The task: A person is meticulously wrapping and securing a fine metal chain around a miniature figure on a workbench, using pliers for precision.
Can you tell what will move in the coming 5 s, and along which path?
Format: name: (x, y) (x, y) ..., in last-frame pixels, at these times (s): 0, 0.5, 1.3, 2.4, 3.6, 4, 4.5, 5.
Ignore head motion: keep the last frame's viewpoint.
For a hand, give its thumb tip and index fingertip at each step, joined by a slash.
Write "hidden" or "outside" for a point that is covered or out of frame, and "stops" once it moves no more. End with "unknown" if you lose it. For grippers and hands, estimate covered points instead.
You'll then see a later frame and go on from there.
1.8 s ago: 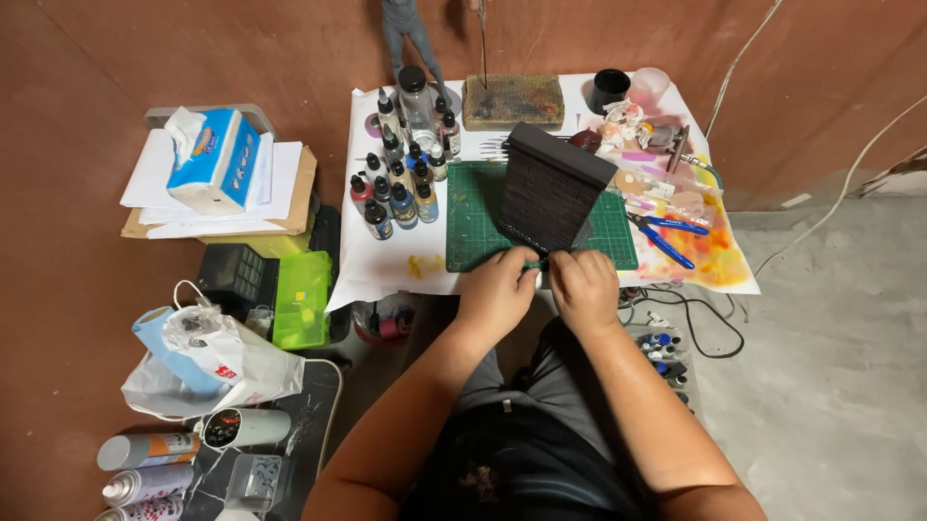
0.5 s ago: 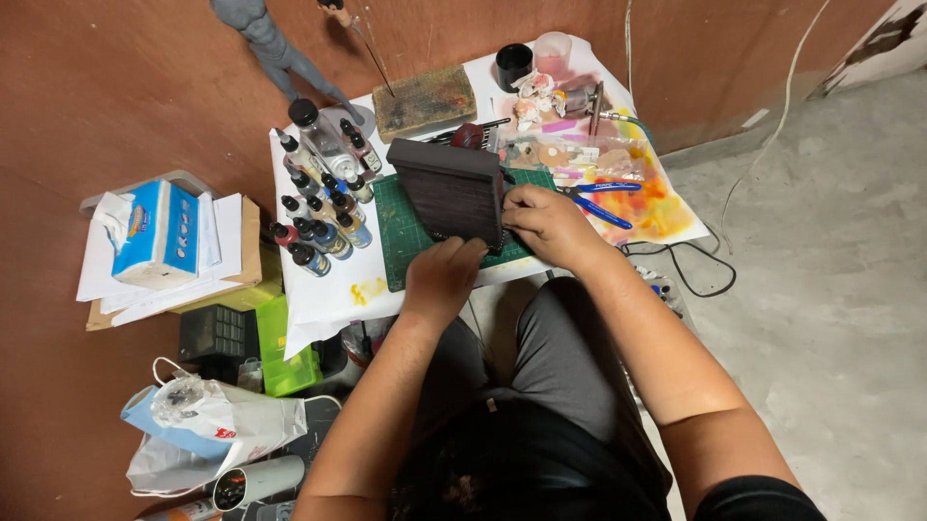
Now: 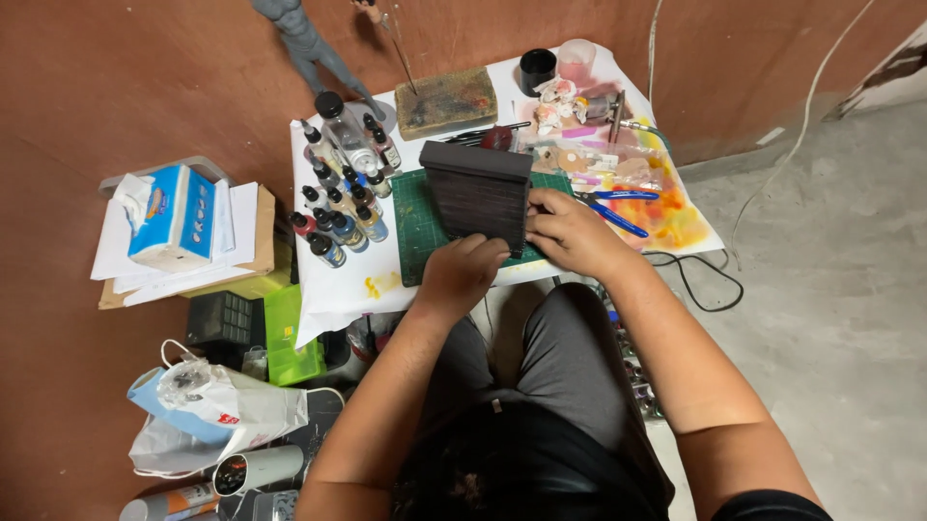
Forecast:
dark red bust figure with brick wall backdrop: (482, 195) (490, 196) (490, 197) (491, 197) (465, 210) (469, 208) (473, 203) (467, 193)
fine metal chain: (501, 250) (501, 249) (500, 250) (484, 249) (471, 260) (471, 261) (468, 261) (468, 251)
left hand: (503, 254)/(500, 254) (506, 254)/(504, 253) (506, 261)/(507, 257) (497, 267)/(494, 262) (424, 249)/(426, 256) (414, 261)/(420, 270) (444, 281)/(453, 286) (433, 254)/(448, 260)
right hand: (523, 235)/(522, 228) (526, 236)/(533, 234) (519, 255)/(532, 234) (516, 256)/(514, 250) (531, 228)/(532, 201) (523, 257)/(518, 236) (510, 262)/(515, 232) (497, 264)/(509, 234)

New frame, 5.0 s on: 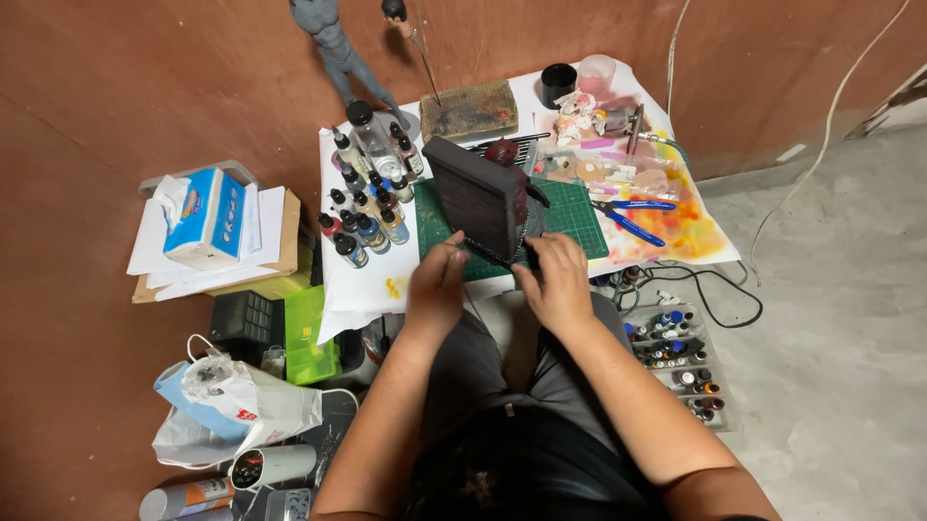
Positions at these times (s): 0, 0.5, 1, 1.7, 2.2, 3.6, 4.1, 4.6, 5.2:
dark red bust figure with brick wall backdrop: (488, 198) (494, 183) (496, 177) (498, 179) (498, 179) (494, 175) (503, 172) (493, 168) (493, 167)
fine metal chain: (488, 253) (475, 233) (475, 228) (479, 236) (483, 241) (482, 230) stops
left hand: (454, 255)/(469, 262) (431, 209)/(445, 216) (433, 199)/(445, 207) (430, 220)/(444, 221) (434, 219)/(446, 223) (469, 206)/(470, 196) (457, 213)/(462, 201) (462, 242)/(461, 230) (480, 240)/(462, 224)
right hand: (516, 268)/(528, 239) (494, 269)/(500, 239) (494, 275)/(496, 252) (491, 303)/(485, 294) (486, 343)/(476, 346) (517, 244)/(512, 233) (500, 237)/(497, 229) (491, 232)/(490, 229) (491, 231)/(488, 235)

